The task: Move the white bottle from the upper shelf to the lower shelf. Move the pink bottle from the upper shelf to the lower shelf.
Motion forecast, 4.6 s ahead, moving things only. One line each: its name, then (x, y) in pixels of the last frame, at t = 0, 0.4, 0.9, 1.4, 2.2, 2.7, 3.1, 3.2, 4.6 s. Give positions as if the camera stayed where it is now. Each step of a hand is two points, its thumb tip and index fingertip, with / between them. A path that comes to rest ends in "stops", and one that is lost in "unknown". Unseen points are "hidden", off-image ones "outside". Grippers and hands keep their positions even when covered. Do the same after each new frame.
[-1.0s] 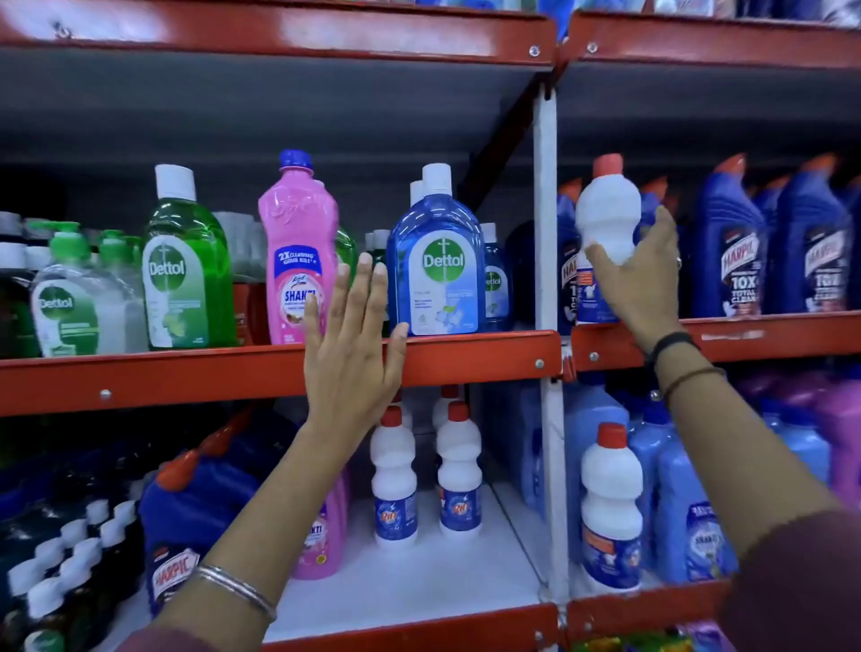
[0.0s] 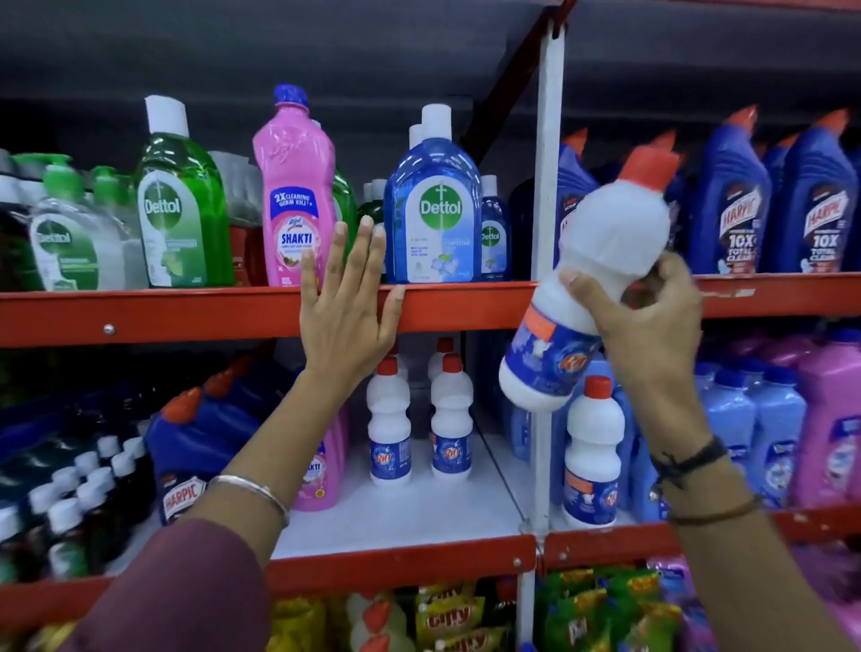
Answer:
white bottle with red cap: (588, 282) (480, 425) (463, 445) stops
white bottle with red cap: (593, 453) (593, 453) (593, 453) (593, 453) (601, 442) (428, 434) (382, 458) (382, 455) (360, 456)
left hand: (397, 282)/(373, 227) (401, 286)/(375, 230) (402, 285)/(376, 229) (402, 286)/(378, 230) (395, 288)/(370, 229) (331, 290)/(298, 230) (331, 289)/(299, 231) (331, 289)/(299, 231) (246, 284)/(211, 221)
right hand: (567, 268)/(613, 251) (458, 428)/(502, 391) (443, 445)/(483, 416) (544, 430)/(571, 421) (571, 440)/(632, 421) (402, 428)/(460, 398) (360, 449)/(411, 431) (360, 446)/(411, 431) (249, 198)/(326, 170)

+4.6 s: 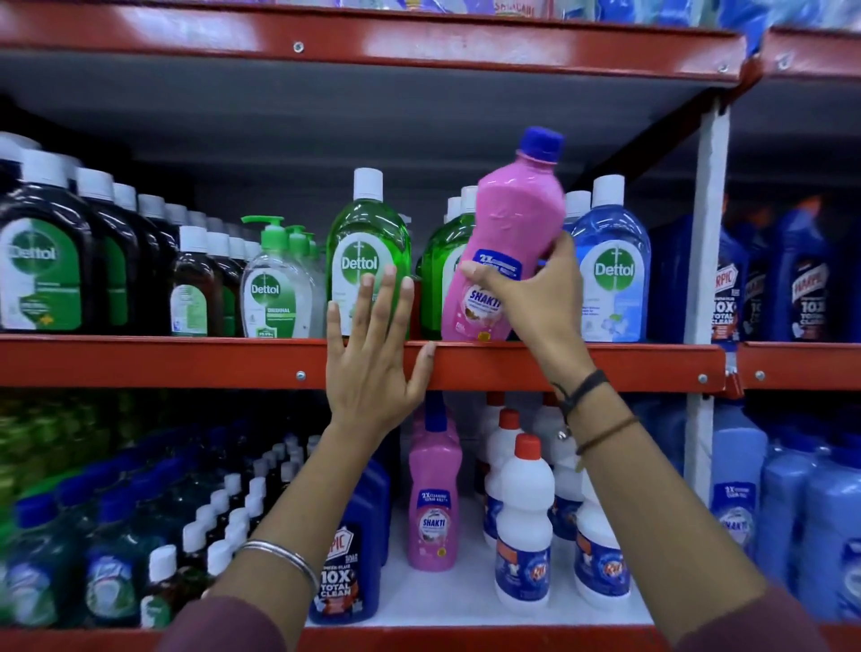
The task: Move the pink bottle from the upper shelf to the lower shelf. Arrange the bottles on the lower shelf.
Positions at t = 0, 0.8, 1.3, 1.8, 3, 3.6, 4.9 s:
white bottle with red cap: (601, 531) (601, 531) (601, 531) (601, 531) (601, 531) (601, 531) (609, 512)
pink Shakti bottle with blue cap: (503, 242) (480, 482) (439, 524) (440, 526) (438, 518) stops
left hand: (428, 338)/(401, 279) (441, 343)/(431, 287) (442, 343)/(432, 290) (439, 429)/(438, 377) (441, 565)/(429, 520) (499, 539)/(506, 513) (581, 532)/(585, 512)
right hand: (462, 262)/(522, 236) (447, 509)/(487, 454) (414, 540)/(449, 504) (430, 526)/(442, 508) (527, 562)/(500, 548) (574, 541)/(548, 520) (663, 535)/(627, 518)

